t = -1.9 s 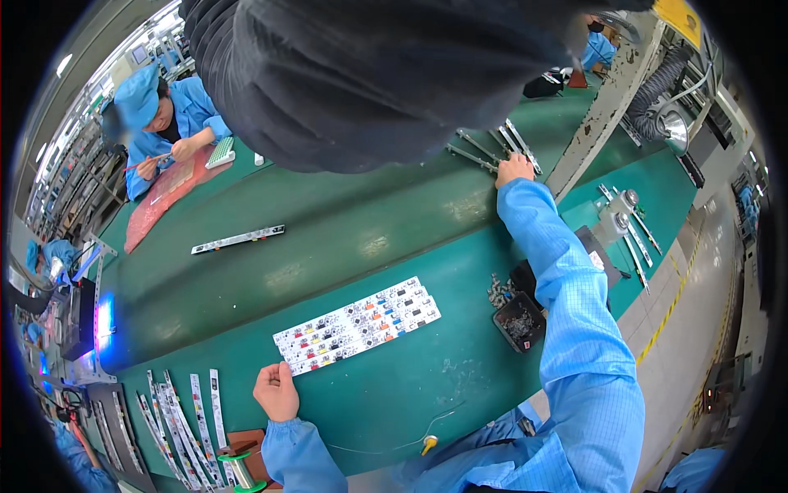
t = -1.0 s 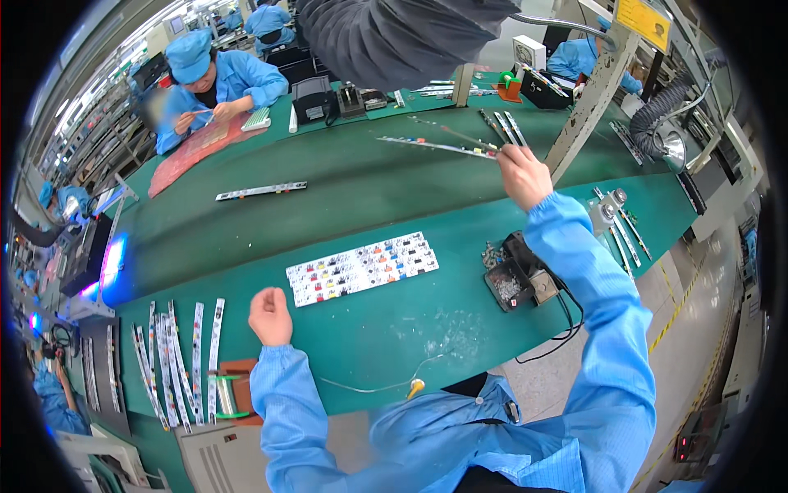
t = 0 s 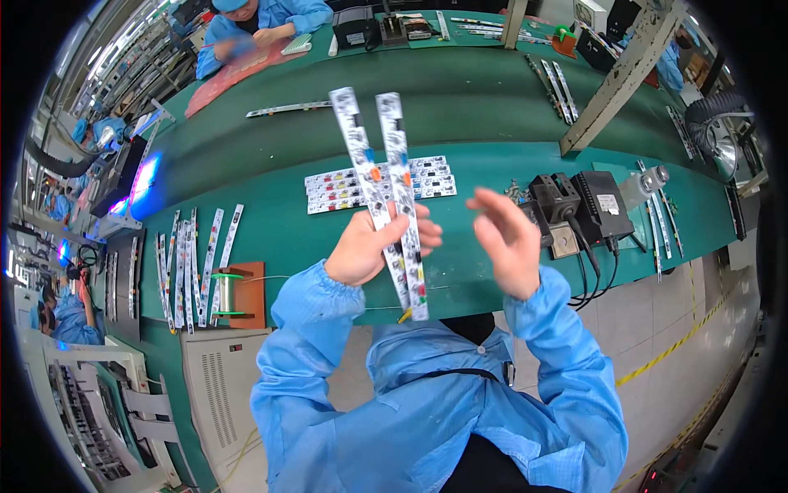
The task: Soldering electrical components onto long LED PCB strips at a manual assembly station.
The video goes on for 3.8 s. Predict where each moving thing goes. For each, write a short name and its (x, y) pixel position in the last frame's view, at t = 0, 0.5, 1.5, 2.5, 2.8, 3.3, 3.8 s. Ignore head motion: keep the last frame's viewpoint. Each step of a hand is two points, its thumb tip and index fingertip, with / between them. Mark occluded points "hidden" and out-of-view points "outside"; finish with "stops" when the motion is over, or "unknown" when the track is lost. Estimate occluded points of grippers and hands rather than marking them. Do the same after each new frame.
long white LED PCB strip: (373, 194) (419, 210) (415, 228) (400, 228) (395, 227) (384, 215) (385, 211)
long white LED PCB strip: (401, 203) (440, 212) (424, 238) (402, 240) (396, 241) (384, 240) (383, 243)
left hand: (405, 214)/(423, 210) (440, 239)/(458, 240) (411, 260)/(418, 273) (319, 245)/(315, 246) (320, 242)/(316, 244) (309, 226)/(305, 237) (304, 245)/(295, 259)
right hand: (473, 228)/(473, 197) (448, 188)/(441, 166) (492, 171)/(479, 168) (479, 216)/(478, 214) (472, 218)/(478, 206) (456, 208)/(462, 196) (456, 214)/(465, 197)

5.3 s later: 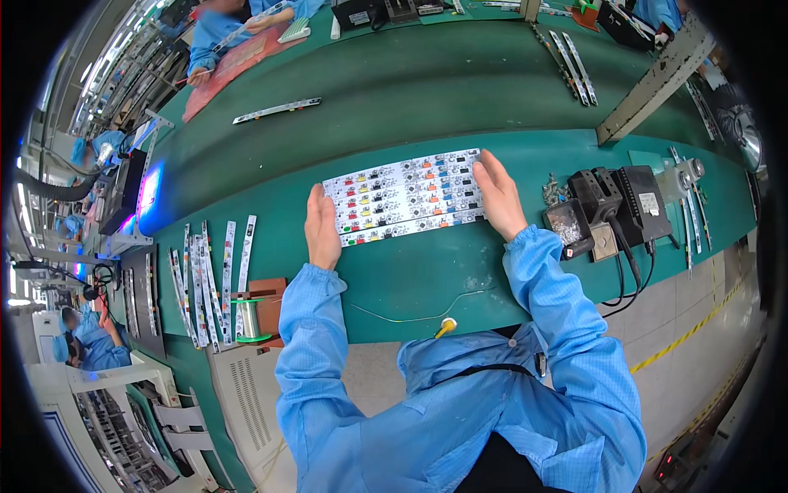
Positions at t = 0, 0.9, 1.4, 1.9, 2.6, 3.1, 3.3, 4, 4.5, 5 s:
long white LED PCB strip: hidden hidden hidden hidden (562, 53) (563, 53) (560, 53) (580, 56) (567, 55) (531, 52)
long white LED PCB strip: hidden hidden hidden hidden (552, 55) (550, 52) (546, 52) (565, 56) (550, 64) (528, 79)
left hand: (322, 198)/(313, 187) (308, 196)/(318, 176) (315, 192)/(320, 172) (329, 177)/(325, 157) (302, 195)/(308, 176) (303, 193)/(308, 174) (304, 197)/(308, 178) (326, 185)/(320, 169) (326, 180)/(323, 168) (293, 185)/(291, 169)

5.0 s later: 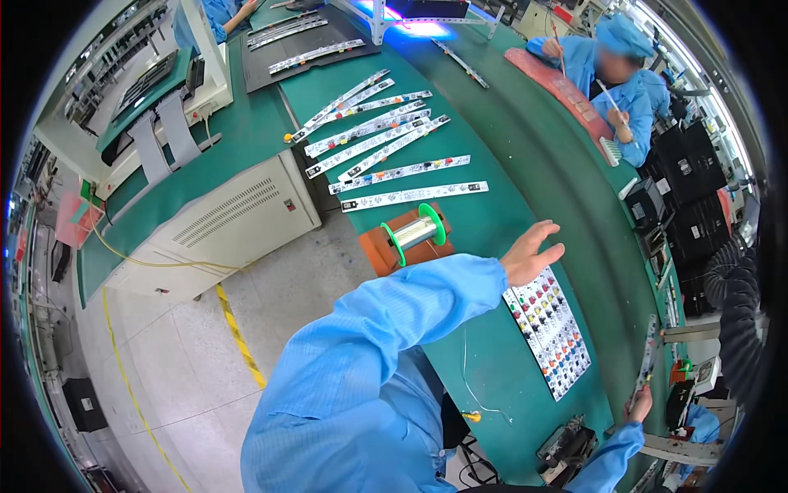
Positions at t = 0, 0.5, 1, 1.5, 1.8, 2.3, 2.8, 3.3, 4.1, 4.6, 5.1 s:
long white LED PCB strip: (648, 357) (636, 350) (626, 357) (622, 359) (615, 341) (593, 341) (587, 348) (520, 390) (536, 353) stops
long white LED PCB strip: (632, 365) (621, 358) (611, 359) (607, 363) (602, 343) (570, 355) (567, 348) (537, 373) (517, 363) (516, 373) (516, 373)
long white LED PCB strip: hidden hidden hidden hidden hidden (563, 353) (556, 348) (542, 377) (506, 243) (521, 342) (517, 396)
long white LED PCB strip: hidden hidden hidden hidden hidden (570, 338) (572, 357) (547, 391) (542, 262) (540, 352) (525, 392)
long white LED PCB strip: (339, 104) (339, 104) (359, 99) (361, 100) (377, 106) (377, 106) (377, 106) (377, 106) hidden hidden hidden
left hand: (561, 249)/(555, 229) (336, 105)/(323, 97) (335, 116)/(331, 108) (328, 113)/(319, 101) (383, 101)/(382, 80) (567, 388)/(582, 368) (576, 383)/(575, 380) (525, 388)/(521, 382) (539, 314)/(540, 304) (517, 380)/(517, 378) (512, 409)/(498, 409)
right hand: (641, 392)/(640, 388) (608, 427)/(610, 411) (597, 431)/(600, 416) (590, 437)/(594, 422) (580, 440)/(585, 413) (536, 449)/(532, 422) (500, 430)/(504, 403) (566, 433)/(569, 417) (544, 412)/(543, 402) (551, 426)/(559, 413) (565, 422)/(571, 411)

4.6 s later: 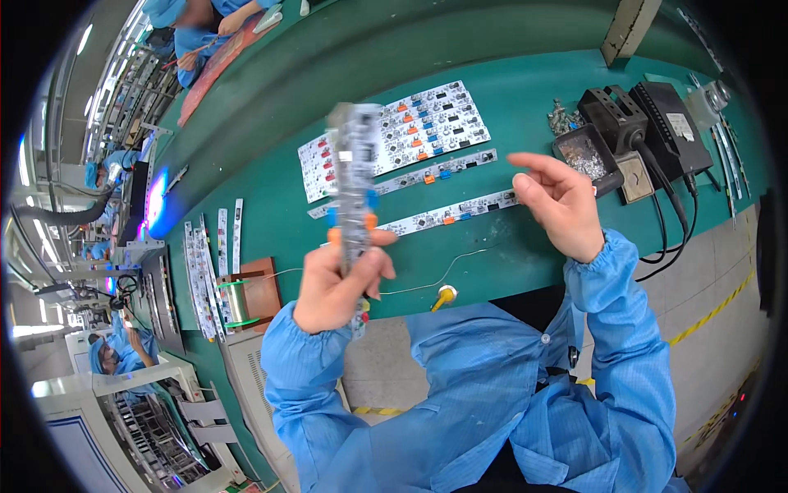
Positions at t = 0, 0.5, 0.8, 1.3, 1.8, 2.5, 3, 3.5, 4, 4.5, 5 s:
long white LED PCB strip: (366, 210) (430, 235) (422, 243) (417, 207) (411, 197) stops
long white LED PCB strip: (348, 210) (416, 228) (407, 236) (194, 240) (223, 249) (433, 220) (446, 238) (418, 249) (424, 254) stops
black-handled soldering iron: (655, 166) (655, 166) (655, 166) (655, 166) (655, 166) (655, 166) (655, 166) (655, 166) (655, 166) (657, 158) (530, 258)
thin silver solder wire: (412, 288) (412, 288) (412, 288) (412, 288) (412, 288) (412, 288) (412, 288) (371, 308) (381, 347) (389, 335) (392, 325)
left hand: (375, 254)/(389, 240) (424, 265)/(441, 269) (406, 274)/(426, 281) (198, 230)/(224, 210) (233, 253)/(261, 237) (418, 256)/(423, 265) (448, 262)/(436, 234) (484, 281)/(484, 271) (485, 344)/(498, 338) (493, 328)/(491, 326) (512, 317)/(509, 312)
right hand: (518, 183)/(508, 157) (496, 171)/(487, 152) (482, 185)/(467, 159) (524, 164)/(518, 144) (505, 167)/(503, 151) (520, 199)/(490, 164) (558, 198)/(551, 186) (527, 212)/(524, 201) (662, 204)/(653, 183) (680, 171)/(670, 151) (522, 305)/(537, 271)

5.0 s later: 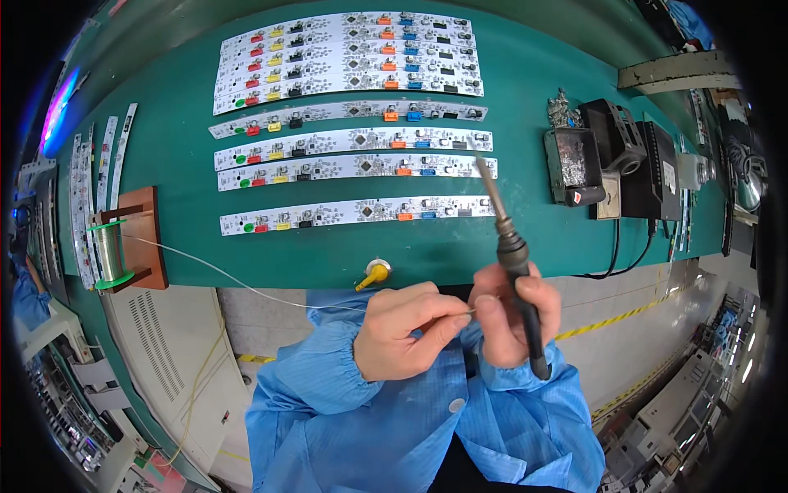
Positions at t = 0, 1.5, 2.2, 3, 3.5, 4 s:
black-handled soldering iron: (515, 261) (541, 205) (580, 259) (521, 199) (515, 202) (524, 200)
thin silver solder wire: (308, 306) (312, 291) (310, 289) (359, 266) (312, 262) (328, 260)
left hand: (464, 316)/(463, 312) (429, 238)/(420, 246) (427, 252)/(424, 247) (332, 257)/(324, 230) (429, 275)/(444, 269) (294, 261)/(289, 249)
right hand: (478, 305)/(520, 278) (547, 199)/(537, 192) (578, 277)/(587, 247) (490, 212)/(519, 177) stops

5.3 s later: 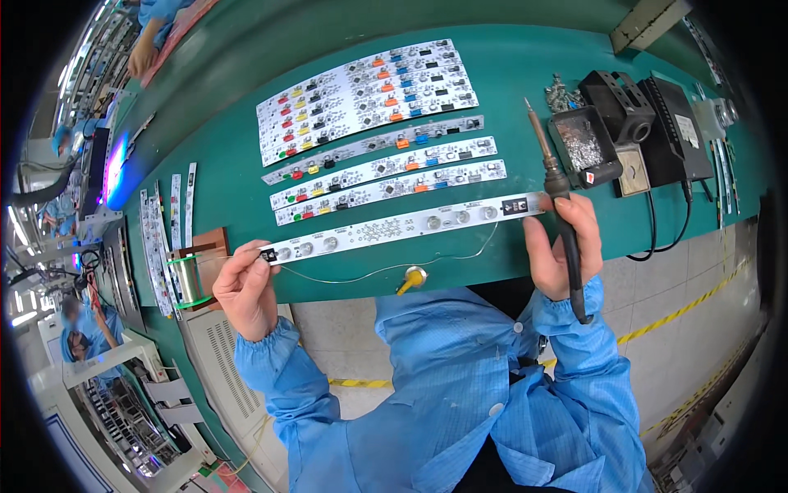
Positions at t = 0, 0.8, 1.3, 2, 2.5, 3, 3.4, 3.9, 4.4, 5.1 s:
long white LED PCB strip: (390, 189) (390, 189) (390, 189) (390, 189) (390, 189) (390, 189) (399, 197) (402, 211) stops
long white LED PCB strip: (396, 228) (390, 231) (394, 226) (460, 200) (349, 50) outside outside outside hidden hidden
black-handled soldering iron: (561, 207) (583, 202) (555, 205) (556, 211) (585, 203) (540, 179) (547, 190) (557, 192) (563, 189) (568, 196)
thin silver solder wire: (382, 270) (382, 270) (382, 270) (382, 270) (382, 270) (382, 270) (382, 270) (325, 282) (370, 293) (371, 284)
left hand: (257, 264)/(252, 244) (278, 283)/(268, 259) (264, 272)/(254, 246) (260, 258)/(251, 232) (199, 128)/(214, 117) (265, 212)/(257, 217) (284, 223)/(277, 233) (409, 278)/(411, 256) (457, 264)/(462, 253) (463, 231)/(453, 234)
right hand: (532, 223)/(557, 199) (557, 206)/(580, 176) (529, 221)/(553, 194) (531, 221)/(560, 202) (557, 220)/(589, 184) (515, 209)/(538, 161) (526, 208)/(543, 165) (533, 204)/(553, 167) (558, 222)/(569, 178) (563, 193)/(557, 185)

